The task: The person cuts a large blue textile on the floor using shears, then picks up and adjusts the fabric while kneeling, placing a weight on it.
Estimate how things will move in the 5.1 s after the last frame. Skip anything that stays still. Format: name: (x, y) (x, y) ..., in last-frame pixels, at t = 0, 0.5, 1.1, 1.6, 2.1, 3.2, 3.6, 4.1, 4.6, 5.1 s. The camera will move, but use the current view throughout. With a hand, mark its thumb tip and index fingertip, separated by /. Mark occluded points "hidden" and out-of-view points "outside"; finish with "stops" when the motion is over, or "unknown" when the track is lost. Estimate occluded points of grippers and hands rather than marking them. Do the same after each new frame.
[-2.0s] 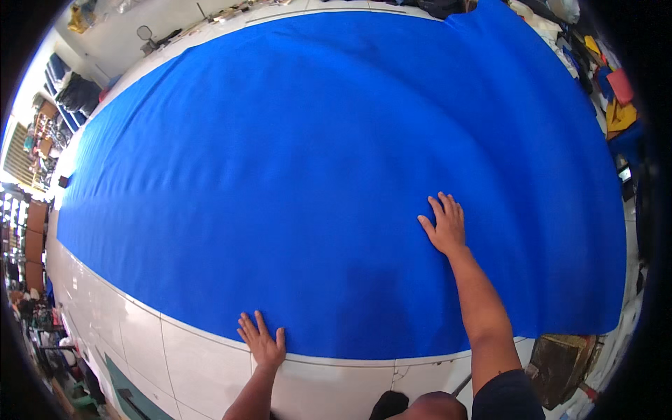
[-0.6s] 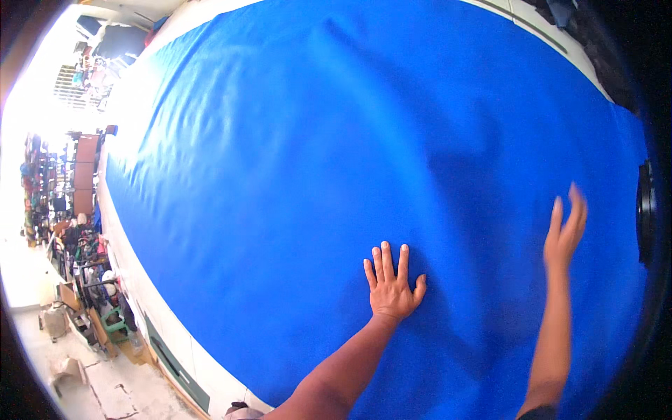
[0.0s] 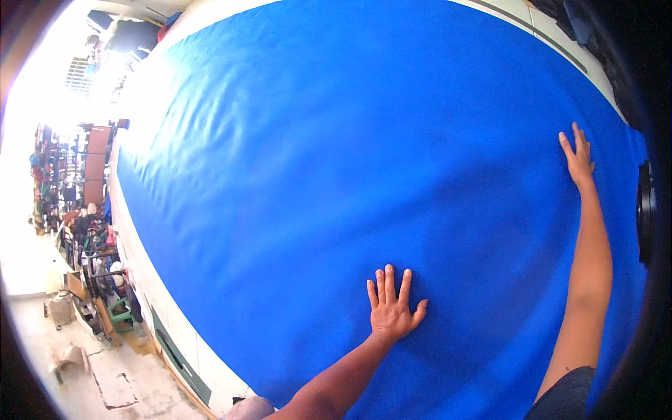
large blue fabric sheet: (373, 199) (444, 240) (442, 331) (349, 299) (256, 313) (341, 401) (340, 402) (330, 398) (270, 366) (283, 373)
left hand: (424, 301)/(408, 271) (417, 294)/(400, 265) (417, 320)/(415, 292) (286, 410)/(287, 401) (267, 382)/(267, 373) (245, 354)/(248, 356) (243, 359)/(247, 360) (279, 391)/(280, 391) (288, 399)/(290, 401) (291, 399)/(292, 402)
right hand: (565, 138)/(578, 126) (414, 411)/(439, 412) (408, 400)/(431, 401) (421, 419)/(441, 417) outside outside outside outside outside outside

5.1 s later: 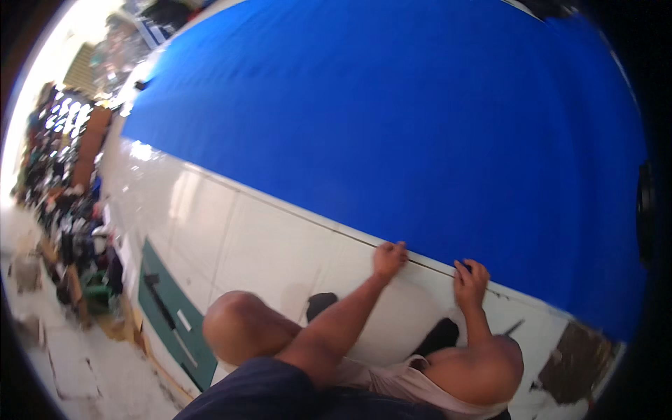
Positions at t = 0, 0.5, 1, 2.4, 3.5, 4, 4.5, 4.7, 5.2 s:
large black-handled shears: (511, 330) (511, 330) (511, 330) (511, 330) (511, 330) (511, 330) (511, 330) (511, 330) (469, 312)
large blue fabric sheet: (410, 126) (477, 135) (489, 139) (493, 150) (514, 168) (481, 177) (475, 147) (470, 127) (481, 175)
left hand: (403, 239)/(403, 249) (426, 265)/(434, 250) (440, 267)/(449, 257) (312, 197)/(322, 173) (359, 217)/(374, 192) (351, 189)/(357, 170) (432, 250)/(440, 236) (448, 264)/(456, 250) (448, 265)/(452, 259)
right hand: (456, 273)/(458, 263) (456, 354)/(468, 351) (460, 343)/(466, 335) (506, 313)/(510, 318) (540, 294)/(553, 289) (518, 297)/(531, 292) (450, 356)/(465, 353) (450, 355)/(472, 341) (456, 346)/(451, 341)

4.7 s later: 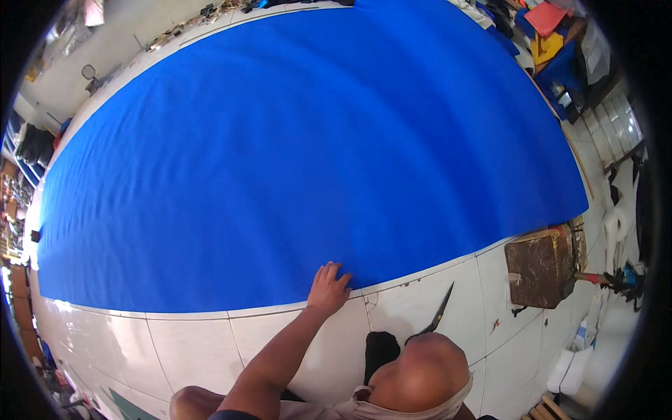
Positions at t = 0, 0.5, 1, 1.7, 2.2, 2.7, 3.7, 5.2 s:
large black-handled shears: (438, 316) (390, 322) (382, 322) (366, 316) (365, 311) (361, 300) (357, 268) (344, 214)
large blue fabric sheet: (304, 157) (337, 195) (351, 193) (344, 191) (338, 185) (335, 186) (329, 180) (323, 180)
left hand: (350, 290)/(350, 274) (350, 290)/(351, 283) (354, 290)/(356, 281) (352, 288)/(352, 286) (352, 288)/(352, 287) (353, 289)/(353, 288) (350, 308)/(353, 287) (362, 310)/(360, 281)
right hand: (395, 368)/(408, 346) (401, 353)/(397, 349) (389, 343)/(386, 351) (360, 336)/(367, 345) (359, 335)/(368, 344) (355, 321)/(362, 329) (350, 287)/(358, 297) (339, 229)/(348, 247)

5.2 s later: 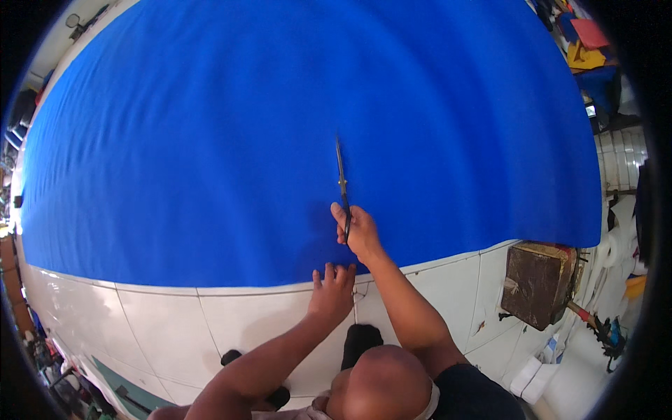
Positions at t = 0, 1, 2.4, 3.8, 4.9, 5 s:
large black-handled shears: (342, 184) (326, 75) (323, 56) outside outside outside
large blue fabric sheet: (320, 136) (310, 112) (340, 113) (324, 71) (326, 62) (326, 59)
left hand: (349, 297)/(350, 264) (348, 297)/(351, 271) (311, 126)/(299, 109) (281, 2)/outside (283, 13)/(271, 5) (282, 14)/(270, 6)
right hand: (335, 205)/(343, 226) (317, 80)/(322, 106) (313, 64)/(319, 80) outside/(305, 7) outside outside

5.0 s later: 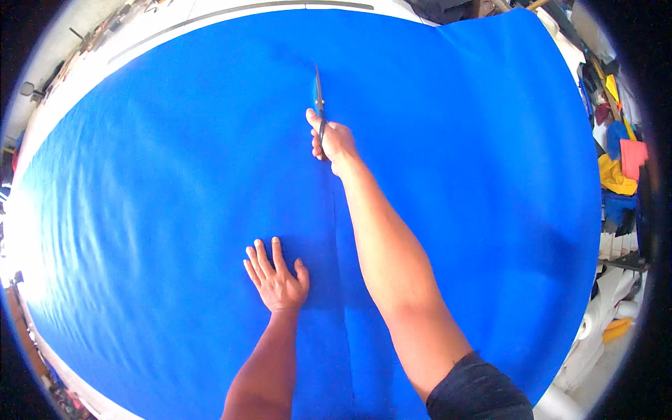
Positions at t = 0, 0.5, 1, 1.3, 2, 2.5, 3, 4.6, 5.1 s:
large black-handled shears: (320, 105) (315, 82) (310, 84) (324, 95) (426, 323) (418, 354) (414, 419) outside hidden
large blue fabric sheet: (341, 210) (346, 207) (345, 207) (461, 240) (461, 240) (461, 240) (461, 240) (508, 282) (507, 303)
left hand: (295, 262)/(273, 240) (307, 284)/(286, 265) (315, 291)/(297, 276) (312, 289)/(293, 274) (318, 254)/(285, 236) (271, 419)/(257, 404) outside outside unknown
right hand: (309, 112)/(316, 136) (302, 84)/(310, 103) (301, 85)/(309, 99) (317, 110)/(322, 124) (402, 332)/(426, 330) (404, 372)/(420, 364) outside outside unknown

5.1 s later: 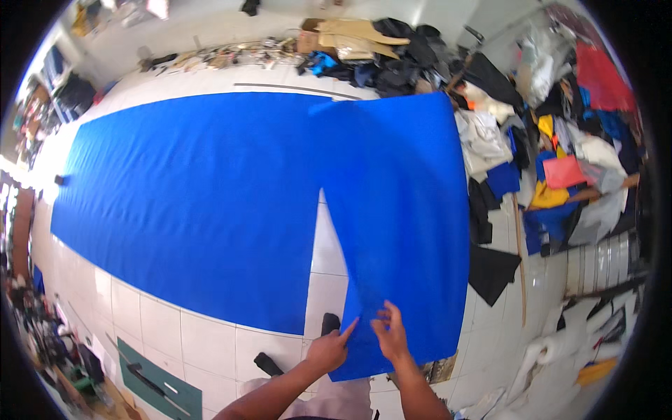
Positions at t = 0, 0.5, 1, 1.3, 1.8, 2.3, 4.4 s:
large blue fabric sheet: (399, 226) (395, 172) (388, 169) (348, 175) (236, 207) (163, 219) (44, 184)
left hand: (347, 351)/(353, 325) (179, 374)/(181, 375) outside (106, 379)/(110, 380) (59, 321)/(61, 320) (51, 310)/(51, 309) (35, 167)/(37, 165)
right hand: (373, 323)/(380, 313) (347, 291)/(356, 293) (276, 291)/(303, 294) (197, 270)/(222, 276) (76, 245)/(84, 246) (62, 222)/(67, 222) (29, 183)/(29, 186)

